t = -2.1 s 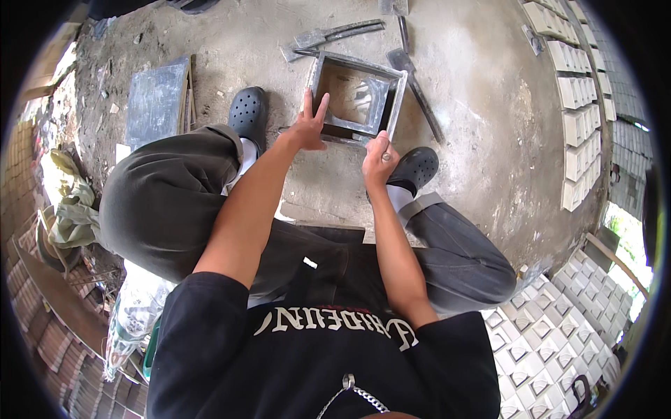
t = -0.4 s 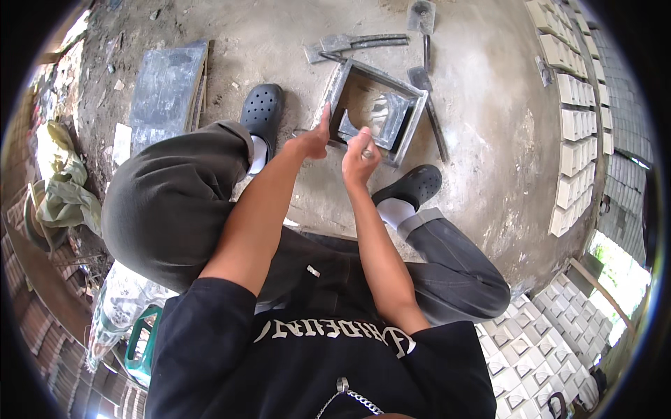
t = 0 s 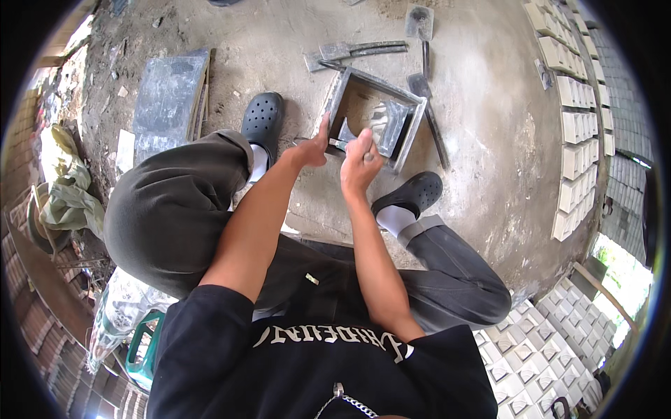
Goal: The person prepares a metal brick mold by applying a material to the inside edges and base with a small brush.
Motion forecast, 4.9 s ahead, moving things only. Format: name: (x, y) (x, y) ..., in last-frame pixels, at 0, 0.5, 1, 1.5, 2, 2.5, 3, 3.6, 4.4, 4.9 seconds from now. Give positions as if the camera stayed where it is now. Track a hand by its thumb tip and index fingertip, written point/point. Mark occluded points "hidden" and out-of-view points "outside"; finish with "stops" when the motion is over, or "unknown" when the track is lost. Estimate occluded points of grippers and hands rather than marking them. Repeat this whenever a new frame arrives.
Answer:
small green-handled brush: (352, 150) (359, 150) (378, 154) (390, 165) (392, 169) (387, 170) (394, 172) (389, 169) (384, 157) (381, 162)
right hand: (363, 133)/(348, 147) (369, 133)/(353, 145) (402, 141)/(381, 154) (408, 150)/(390, 161) (411, 154)/(392, 163) (407, 161)/(386, 168) (402, 158)/(385, 167) (396, 153)/(380, 162) (367, 147)/(381, 155) (372, 154)/(373, 155)

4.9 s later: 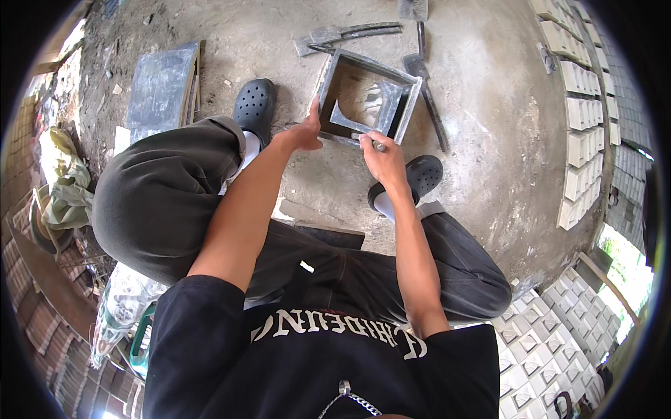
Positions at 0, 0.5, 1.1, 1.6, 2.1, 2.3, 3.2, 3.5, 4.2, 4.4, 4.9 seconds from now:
small green-handled brush: (370, 142) (358, 138) (338, 132) (339, 137) (328, 126) (332, 129) (334, 128) (344, 127) (341, 136) (352, 137) (394, 142)
right hand: (360, 135)/(361, 136) (348, 126)/(350, 133) (330, 136)/(335, 123) (329, 136)/(337, 128) (328, 128)/(336, 116) (330, 133)/(333, 123) (331, 135)/(336, 126) (335, 120)/(336, 122) (324, 112)/(323, 133) (349, 114)/(343, 135) (395, 122)/(382, 146)

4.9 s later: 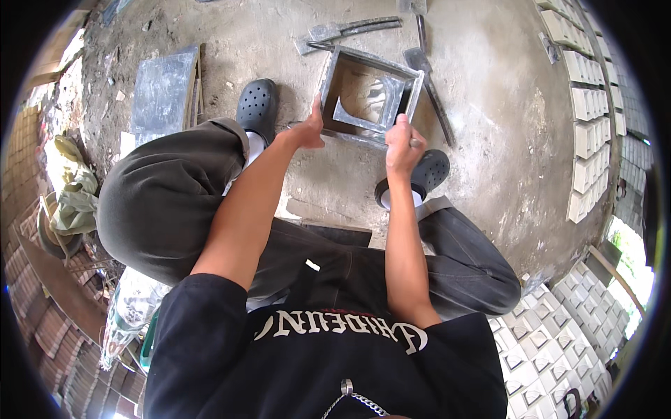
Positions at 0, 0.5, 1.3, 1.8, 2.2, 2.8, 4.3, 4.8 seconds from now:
small green-handled brush: (403, 139) (398, 140) (413, 148) (419, 138) (411, 140) (412, 127) (411, 141) (414, 111)
left hand: (321, 142)/(311, 95) (334, 134)/(309, 95) (340, 115)/(312, 93) (342, 116)/(311, 86) (342, 116)/(307, 85) stops
right hand: (404, 119)/(392, 143) (407, 124)/(395, 144) (451, 134)/(433, 150) (428, 113)/(419, 137) (424, 119)/(412, 136) (422, 107)/(413, 127) (425, 123)/(415, 141) (427, 90)/(416, 107)

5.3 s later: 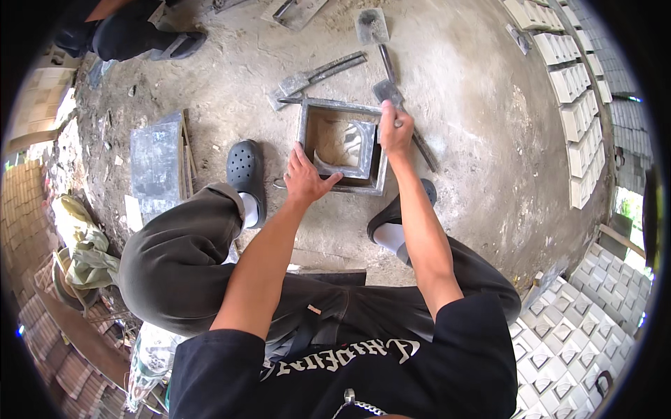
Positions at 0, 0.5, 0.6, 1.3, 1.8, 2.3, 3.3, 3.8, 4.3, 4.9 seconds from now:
small green-handled brush: (388, 126) (396, 129) (389, 125) (394, 129) (396, 129) (395, 125) (389, 124) (385, 115) (390, 118) (381, 113)
right hand: (392, 107)/(388, 126) (397, 107)/(394, 126) (398, 105)/(394, 126) (404, 111)/(402, 131) (401, 108)/(398, 127) (394, 106)/(391, 123) (415, 99)/(399, 120) (400, 94)/(397, 118) (395, 102)/(390, 121) (392, 90)/(394, 115)

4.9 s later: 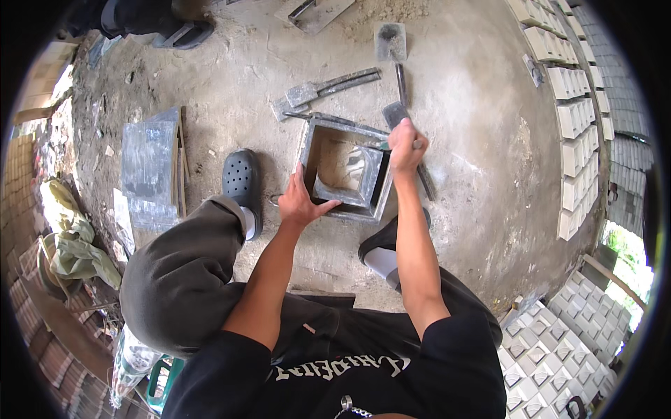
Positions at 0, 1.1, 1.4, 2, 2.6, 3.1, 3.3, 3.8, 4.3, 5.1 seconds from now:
small green-handled brush: (392, 145) (366, 132) (376, 146) (369, 144) (355, 141) (349, 185) (335, 171) (338, 167) (338, 148) (350, 143)
right hand: (408, 123)/(405, 148) (377, 116)/(376, 135) (387, 125)/(381, 145) (380, 126)/(376, 146) (376, 122)/(374, 148) (345, 162)/(348, 183) (330, 146)/(336, 168) (346, 130)/(343, 154) (344, 107)/(345, 134) (370, 115)/(367, 138)

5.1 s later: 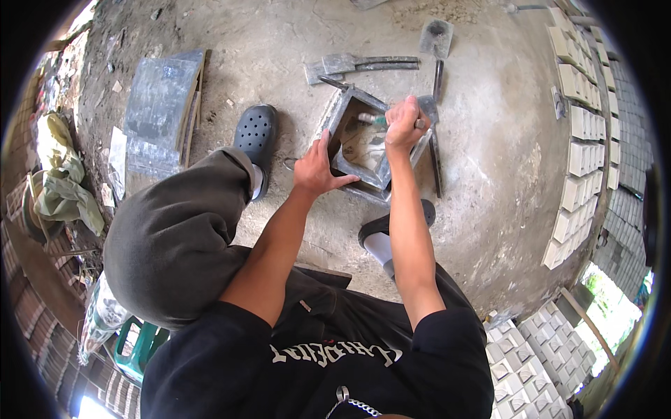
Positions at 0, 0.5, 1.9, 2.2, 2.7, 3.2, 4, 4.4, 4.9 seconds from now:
small green-handled brush: (384, 122) (368, 139) (385, 117) (388, 121) (405, 128) (396, 124) (392, 120) (393, 119) (381, 120)
right hand: (411, 99)/(401, 121) (392, 104)/(378, 127) (406, 105)/(395, 124) (398, 108)/(390, 125) (425, 107)/(412, 127) (419, 101)/(406, 121) (414, 98)/(404, 118) (407, 107)/(397, 125) (396, 112)/(384, 128)

